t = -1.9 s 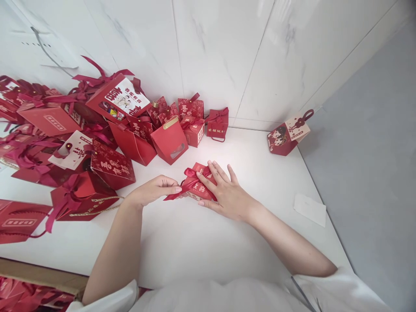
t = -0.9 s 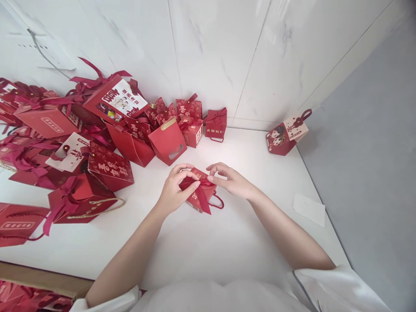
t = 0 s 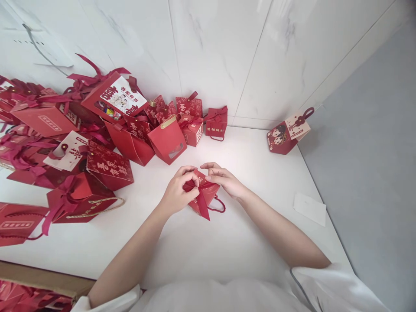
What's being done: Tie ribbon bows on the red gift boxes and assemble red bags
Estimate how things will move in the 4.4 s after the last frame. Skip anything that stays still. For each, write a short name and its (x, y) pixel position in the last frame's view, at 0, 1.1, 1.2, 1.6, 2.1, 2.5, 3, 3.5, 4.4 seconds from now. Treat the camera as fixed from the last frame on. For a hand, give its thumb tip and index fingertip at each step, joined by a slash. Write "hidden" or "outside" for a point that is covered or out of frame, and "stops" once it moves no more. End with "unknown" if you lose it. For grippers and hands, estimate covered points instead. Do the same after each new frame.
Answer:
red gift box with double-happiness label and bow: (202, 192) (202, 170) (202, 168) (202, 168) (208, 166) (205, 165) (207, 163) (197, 168) (202, 166)
left hand: (196, 189)/(199, 189) (196, 173)/(192, 162) (190, 167)/(192, 163) (187, 167)/(192, 162) (194, 178)/(194, 157) (192, 178)/(190, 157) (191, 177)/(189, 158) (194, 177)/(188, 160) (187, 176)/(192, 159)
right hand: (205, 177)/(212, 184) (221, 176)/(210, 155) (218, 177)/(208, 156) (215, 174)/(210, 157) (220, 170)/(214, 155) (222, 169)/(215, 153) (218, 176)/(220, 151) (219, 178)/(212, 159) (217, 178)/(213, 155)

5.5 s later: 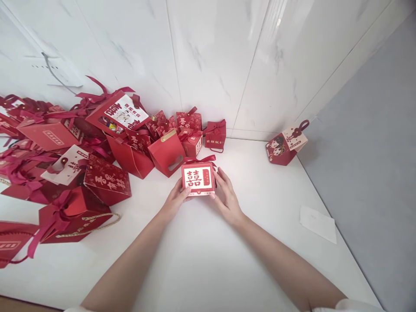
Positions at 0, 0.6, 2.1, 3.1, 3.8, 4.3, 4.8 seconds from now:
red gift box with double-happiness label and bow: (198, 178) (202, 179) (197, 181) (206, 174) (202, 178) (198, 181) (194, 183)
left hand: (190, 186)/(190, 173) (188, 185)/(193, 174) (179, 182)/(186, 174) (190, 189)/(191, 172) (191, 189)/(195, 178) (192, 196)/(191, 174) (189, 204)/(185, 172)
right hand: (212, 194)/(216, 172) (216, 188)/(217, 168) (208, 199)/(216, 172) (219, 184)/(214, 176) (221, 188)/(222, 172) (217, 193)/(208, 184) (233, 186)/(235, 179)

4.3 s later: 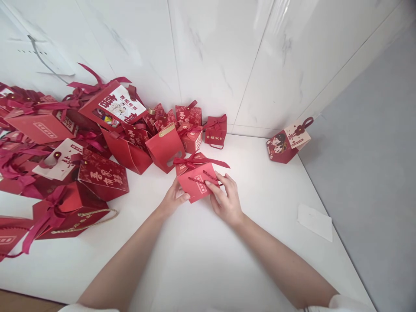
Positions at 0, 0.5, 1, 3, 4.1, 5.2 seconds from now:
red gift box with double-happiness label and bow: (196, 179) (193, 181) (200, 194) hidden hidden hidden
red floral gift box with gold lettering: (103, 176) (103, 176) (103, 176) (103, 176) (103, 176) (166, 214)
left hand: (190, 194)/(190, 171) (187, 202)/(184, 169) (182, 193)/(188, 169) unknown
right hand: (215, 191)/(207, 182) (232, 184)/(234, 177) (230, 174)/(217, 181) (219, 183)/(216, 188) (216, 183)/(213, 187) (215, 181)/(212, 186)

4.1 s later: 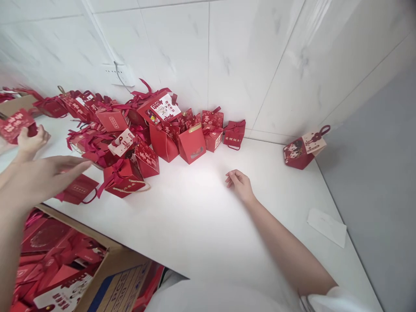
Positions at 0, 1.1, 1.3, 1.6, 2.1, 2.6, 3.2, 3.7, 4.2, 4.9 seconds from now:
red floral gift box with gold lettering: (147, 159) (190, 181) (186, 174) (173, 157) stops
red gift box with bow and gold handle: (124, 179) (124, 179) (124, 179) (124, 179) (138, 193) (205, 184) (209, 174) (211, 175) (212, 176) (207, 175)
right hand: (230, 172)/(227, 177) (230, 171)/(227, 176) (230, 171)/(227, 176) (230, 171)/(226, 177) (229, 172)/(226, 177) (237, 168)/(233, 171) (224, 178)/(225, 167) (233, 165)/(229, 163) (219, 164)/(214, 164) (212, 173)/(204, 172)

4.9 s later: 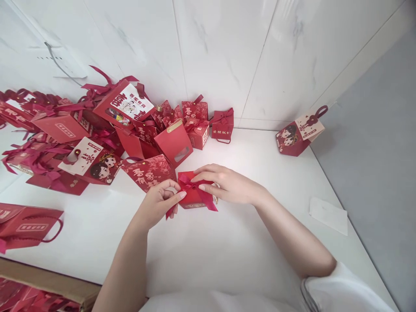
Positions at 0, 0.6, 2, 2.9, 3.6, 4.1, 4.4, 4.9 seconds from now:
red gift box with bow and gold handle: (196, 191) (196, 190) (212, 185) (212, 187) stops
left hand: (186, 192)/(180, 195) (190, 205)/(187, 219) (204, 204)/(201, 210) (200, 192)/(192, 205) (204, 207)/(199, 217) (201, 210)/(193, 218) (201, 213)/(192, 220) (192, 178)/(189, 177)
right hand: (203, 186)/(192, 186) (206, 189)/(189, 184) (222, 174)/(216, 157) (208, 179)/(214, 179) (211, 182)/(213, 180) (209, 182)/(213, 180) (209, 183)/(211, 181) (228, 160)/(234, 170)

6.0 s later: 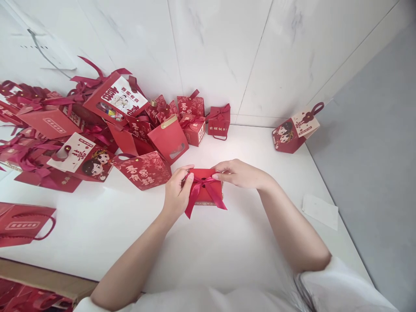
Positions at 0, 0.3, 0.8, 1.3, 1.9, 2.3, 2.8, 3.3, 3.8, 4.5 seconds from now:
red gift box with bow and gold handle: (205, 186) (206, 186) (206, 187) (205, 189) (206, 186) (208, 185) (200, 179) (199, 181) (197, 179) (197, 186)
left hand: (192, 174)/(191, 185) (192, 176)/(190, 186) (191, 178)/(189, 188) (204, 182)/(194, 163) (193, 172)/(191, 172) (196, 178)/(187, 189) (186, 170)/(185, 181) (184, 169)/(187, 176) (180, 168)/(183, 172) (192, 178)/(184, 167)
right hand: (215, 176)/(225, 183) (215, 177)/(220, 186) (214, 177)/(225, 183) (223, 166)/(223, 170) (218, 207)/(226, 216) (209, 225)/(183, 213) (206, 221)/(181, 196) (182, 233)/(173, 189) (178, 227)/(168, 199) (211, 230)/(209, 224)

